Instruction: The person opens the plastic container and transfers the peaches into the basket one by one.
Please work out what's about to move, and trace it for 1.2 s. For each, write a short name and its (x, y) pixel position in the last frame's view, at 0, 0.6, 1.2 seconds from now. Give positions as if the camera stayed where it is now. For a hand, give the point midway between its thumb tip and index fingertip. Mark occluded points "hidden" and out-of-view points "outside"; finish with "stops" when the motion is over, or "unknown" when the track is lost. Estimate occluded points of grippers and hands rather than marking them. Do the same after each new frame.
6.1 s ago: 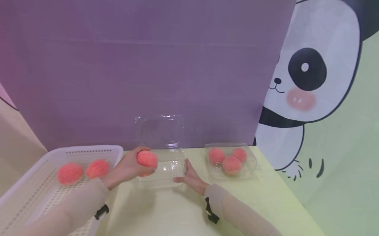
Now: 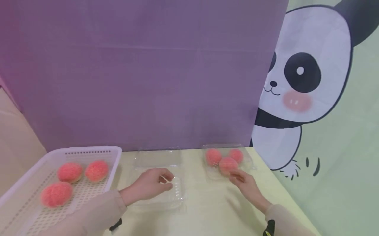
left hand: (175, 182) (205, 164) (215, 161)
right hand: (231, 174) (251, 163) (247, 160)

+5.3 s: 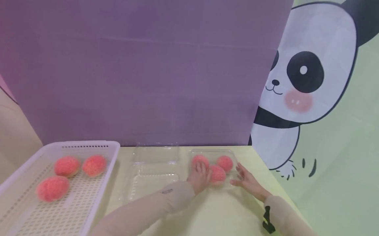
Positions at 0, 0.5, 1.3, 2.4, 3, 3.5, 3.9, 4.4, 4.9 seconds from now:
left hand: (209, 174) (210, 173) (211, 172) (212, 173) (229, 173) (233, 170) (236, 171) (235, 169) (229, 168)

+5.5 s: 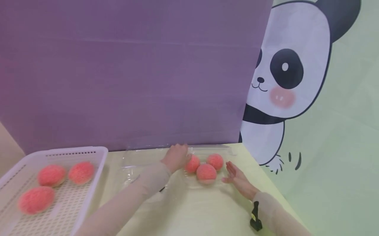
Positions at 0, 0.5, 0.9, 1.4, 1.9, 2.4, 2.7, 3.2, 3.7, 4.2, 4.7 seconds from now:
clear plastic clamshell container: (206, 164) (205, 160) (203, 158) stops
pink peach: (192, 164) (192, 164) (192, 164) (192, 164) (192, 164) (192, 164) (192, 164) (194, 164) (195, 162) (194, 156) (188, 158)
left hand: (189, 154) (187, 136) (184, 137) (180, 145) (181, 146) (195, 158) (195, 161) (199, 166) (200, 163) (198, 156) (191, 159)

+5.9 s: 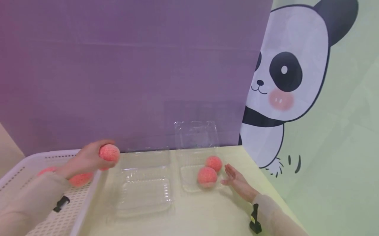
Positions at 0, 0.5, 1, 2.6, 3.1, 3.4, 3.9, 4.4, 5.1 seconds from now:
pink peach: hidden (86, 165) (79, 180) (71, 195) (71, 195) (67, 197) stops

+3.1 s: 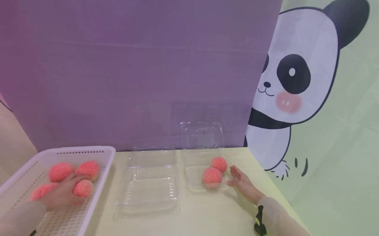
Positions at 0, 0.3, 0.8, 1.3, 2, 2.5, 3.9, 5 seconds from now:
pink peach: (212, 178) (212, 178) (212, 178) (212, 178) (212, 178) (214, 178) (210, 175) (210, 169)
left hand: (90, 189) (88, 183) (108, 164) (152, 168) (200, 177) (217, 174) (214, 175) (215, 170)

